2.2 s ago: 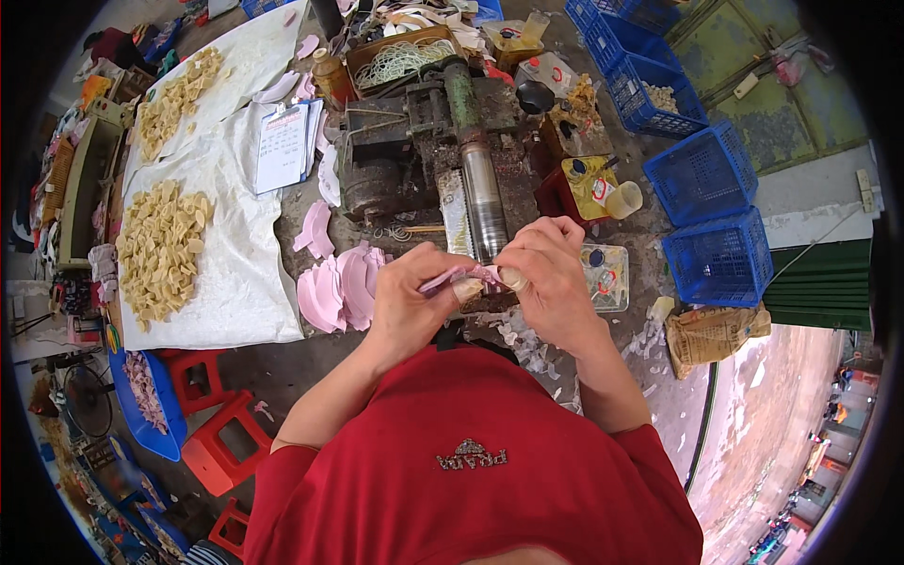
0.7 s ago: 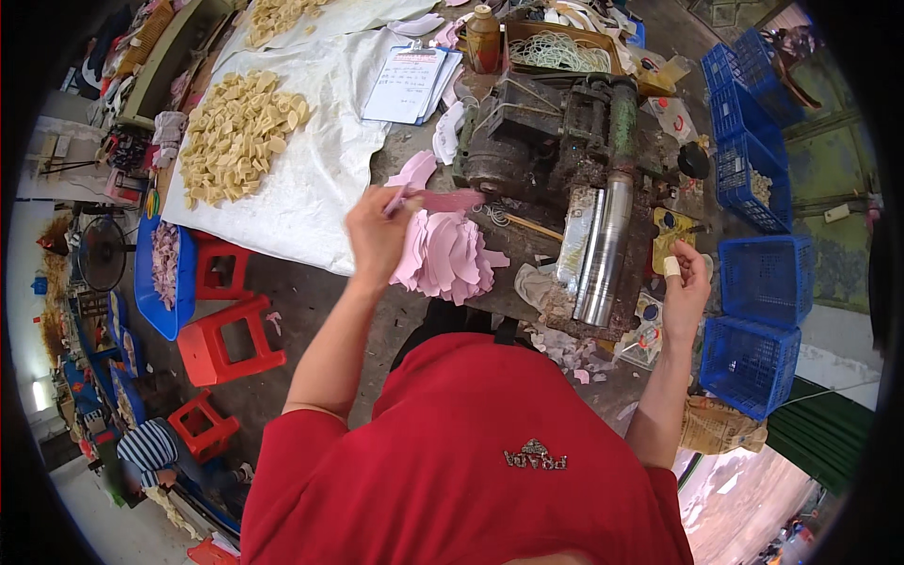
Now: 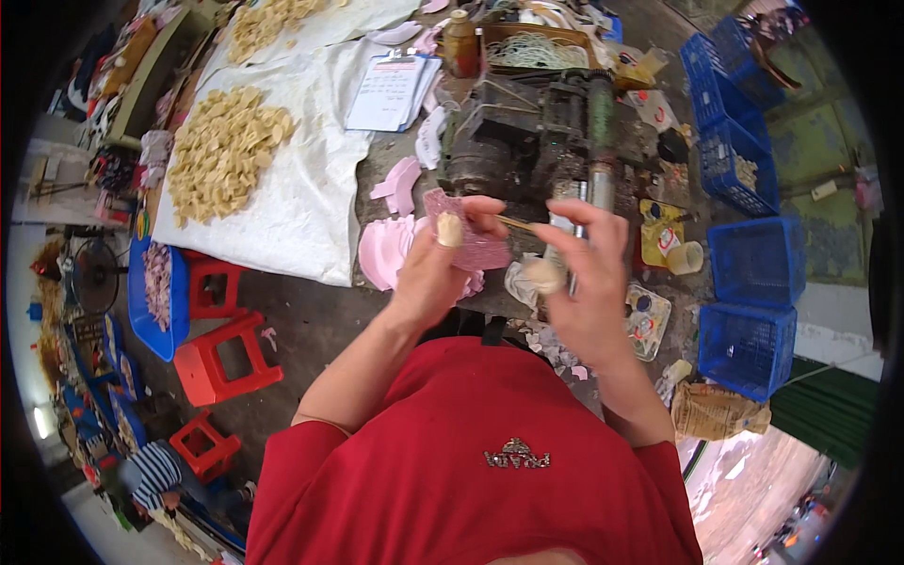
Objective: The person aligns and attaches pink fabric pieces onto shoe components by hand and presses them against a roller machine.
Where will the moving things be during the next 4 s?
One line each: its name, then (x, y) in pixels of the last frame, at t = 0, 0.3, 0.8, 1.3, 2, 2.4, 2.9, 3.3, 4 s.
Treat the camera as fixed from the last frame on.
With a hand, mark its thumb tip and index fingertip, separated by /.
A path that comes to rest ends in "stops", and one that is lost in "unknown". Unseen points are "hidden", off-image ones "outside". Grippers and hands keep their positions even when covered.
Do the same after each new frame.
curved pink glitter piece: (459, 237) (498, 215) (489, 207) (530, 233) (376, 237) (543, 236) (535, 256) hidden hidden
curved pink glitter piece: hidden hidden (636, 213) (558, 248) (400, 247) hidden hidden hidden hidden
left hand: (444, 213)/(491, 205) (515, 229)/(556, 209) (518, 216)/(510, 220) (540, 238)/(533, 227) (389, 245)/(386, 238) (545, 256)/(572, 224) (530, 234)/(557, 241) (533, 270)/(567, 229) (534, 282)/(576, 241)
right hand: (536, 261)/(543, 230) (520, 253)/(533, 228) (649, 236)/(651, 230) (635, 245)/(637, 232) (628, 234)/(630, 223) (542, 259)/(544, 241) (554, 294)/(546, 278) (565, 263)/(562, 253) (565, 269)/(557, 269)

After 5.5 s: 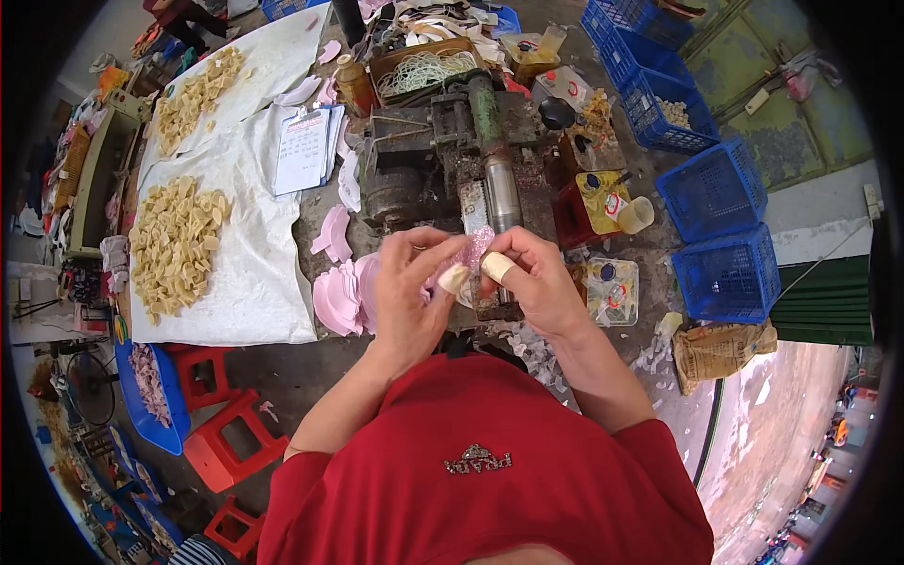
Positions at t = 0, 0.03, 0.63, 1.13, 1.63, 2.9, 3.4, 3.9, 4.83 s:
stack of curved pink fabric pieces: (332, 233) (332, 233) (332, 233) (332, 233) (332, 233) (332, 233) (332, 233) (332, 233) (329, 213)
curved pink glitter piece: (477, 250) (477, 250) (463, 303) (380, 178) (493, 244) (487, 251) (331, 291) hidden hidden
left hand: (457, 273)/(465, 239) (453, 270)/(457, 243) (456, 257)/(463, 254) (363, 182)/(369, 179) (462, 226)/(466, 210) (471, 242)/(465, 237) (338, 309)/(336, 302) (352, 332)/(348, 315) (339, 228)/(326, 224)
right hand: (487, 262)/(479, 265) (487, 261)/(478, 265) (492, 286)/(489, 274) (601, 355)/(596, 335) (638, 319)/(631, 309) (562, 221)/(554, 209) (562, 208)/(557, 192) (568, 206)/(565, 193) (588, 216)/(588, 204)

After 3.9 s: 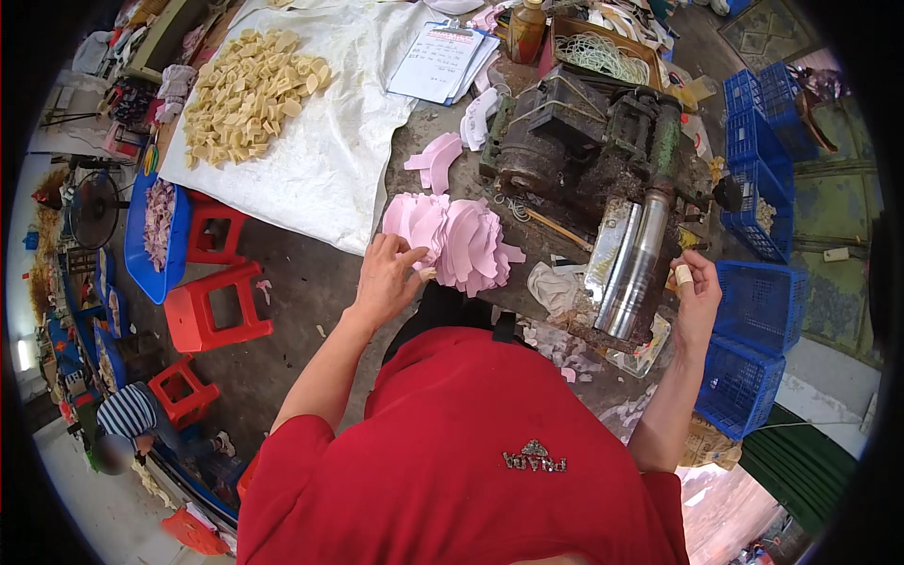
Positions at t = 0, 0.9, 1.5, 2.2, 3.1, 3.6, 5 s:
stack of curved pink fabric pieces: (436, 161) (445, 138) (517, 203) (528, 204) (539, 230) (542, 232) (578, 243)
left hand: (418, 271)/(423, 251) (446, 156)/(433, 145) (525, 231)/(529, 204) (491, 178)/(542, 163) (540, 258)/(559, 221) (541, 255)/(554, 240) (587, 252)/(599, 219)
right hand: (680, 266)/(682, 253) (699, 292)/(703, 281) (539, 217)/(548, 187) (548, 267)/(574, 252) (567, 242)/(572, 228) (575, 256)/(584, 249) (640, 315)/(654, 294)

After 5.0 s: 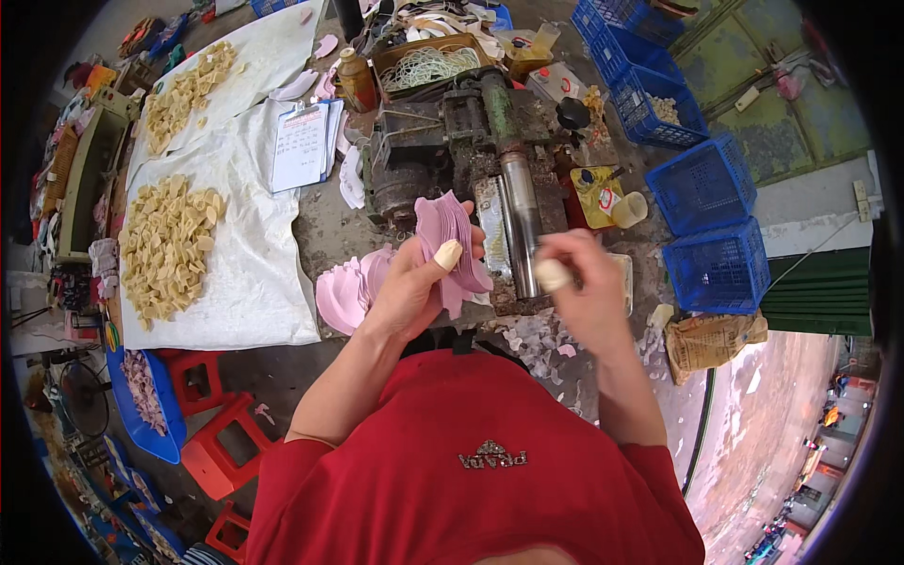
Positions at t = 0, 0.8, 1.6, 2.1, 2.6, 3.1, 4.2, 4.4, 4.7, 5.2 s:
stack of curved pink fabric pieces: (446, 240) (468, 248) (470, 243) (464, 239) (462, 237) (459, 236) (413, 250) (424, 243) (410, 245) (417, 249)
curved pink glitter piece: hidden hidden hidden hidden hidden hidden (579, 211) (513, 204) (450, 228) (433, 241)
left hand: (456, 244)/(466, 209) (471, 251)/(487, 241) (480, 255)/(495, 239) (480, 253)/(491, 248) (467, 246)/(476, 234) (467, 254)/(478, 241) (412, 247)/(406, 210) (430, 249)/(423, 213) (412, 243)/(416, 210) (433, 251)/(420, 204)
right hand: (545, 267)/(545, 243) (496, 255)/(501, 238) (493, 260)/(497, 239) (495, 262)/(497, 246) (493, 254)/(495, 236) (482, 261)/(482, 238) (594, 206)/(579, 194) (537, 213)/(530, 196) (454, 257)/(461, 225) (448, 252)/(455, 239)

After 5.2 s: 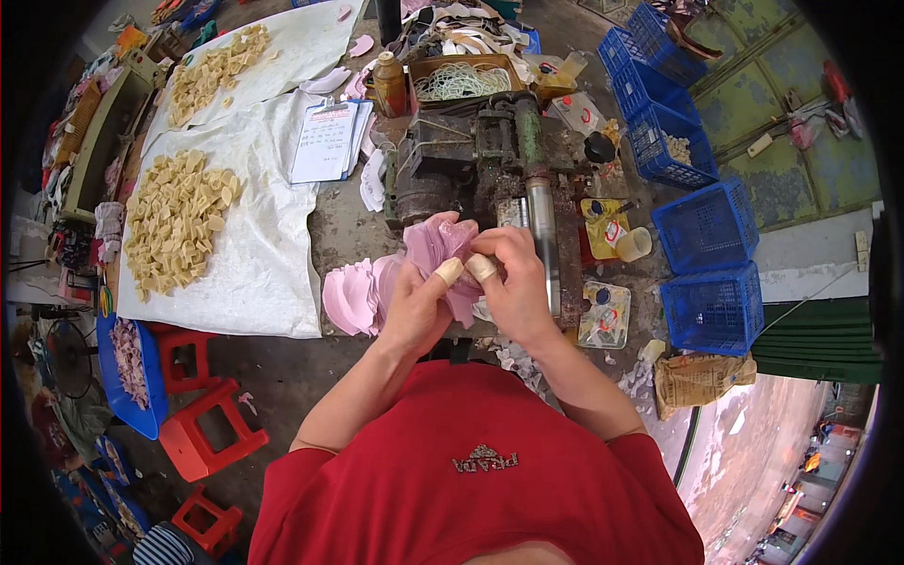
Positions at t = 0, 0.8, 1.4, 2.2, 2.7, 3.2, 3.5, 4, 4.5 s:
stack of curved pink fabric pieces: (439, 257) (502, 278) (366, 260) (365, 289) (437, 275) (445, 257) (506, 279) hidden hidden
curved pink glitter piece: (455, 251) (577, 252) (389, 236) hidden hidden hidden hidden hidden hidden
curved pink glitter piece: hidden hidden hidden hidden (454, 260) (587, 239) (524, 285) hidden hidden
left hand: (456, 261)/(446, 215) (486, 294)/(506, 250) (365, 272)/(367, 237) (358, 310)/(372, 268) (468, 281)/(456, 228) (457, 281)/(457, 232) (497, 305)/(517, 259) (367, 284)/(377, 245) (375, 333)/(383, 306)
right hand: (468, 264)/(476, 252) (595, 258)/(593, 252) (590, 242)/(592, 232) (558, 256)/(560, 245) (472, 283)/(475, 270) (608, 243)/(605, 231) (563, 253)/(559, 243) (584, 243)/(584, 225) (580, 244)/(583, 222)

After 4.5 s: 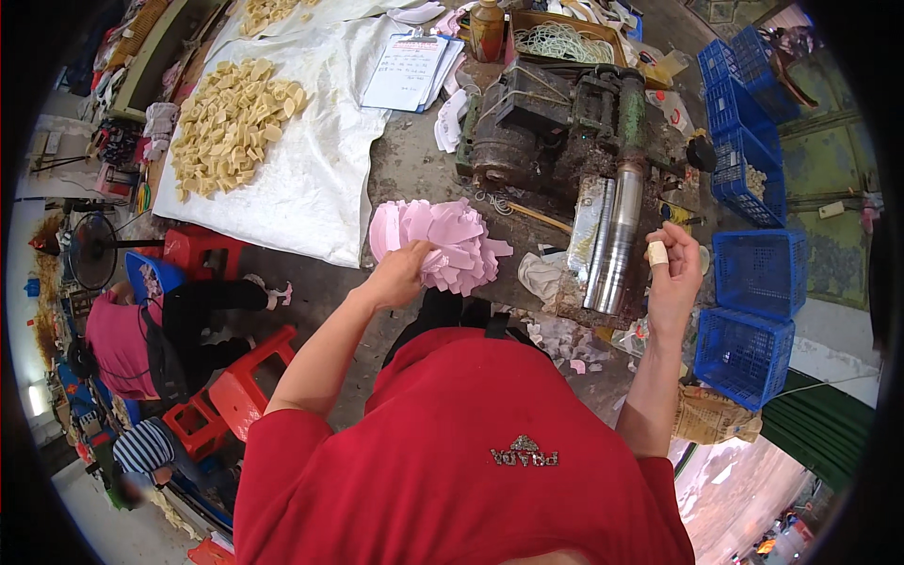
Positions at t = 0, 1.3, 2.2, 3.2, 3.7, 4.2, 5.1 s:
stack of curved pink fabric pieces: hidden (371, 258) (501, 194) (509, 211) (514, 221) (509, 199) (521, 211)
curved pink glitter piece: hidden hidden (633, 199) (429, 225) hidden hidden hidden
curved pink glitter piece: hidden hidden hidden hidden (537, 210) (655, 209) (432, 224)
left hand: (415, 278)/(431, 251) (383, 271)/(393, 237) (526, 212)/(519, 163) (400, 267)/(429, 240) (549, 232)/(547, 177) (523, 216)/(524, 168) (412, 259)/(435, 237)
right hand: (654, 245)/(662, 223) (449, 259)/(438, 252) (635, 228)/(640, 221) (653, 239)/(658, 222) (547, 245)/(558, 230) (657, 238)/(661, 229) (654, 237)/(659, 221)

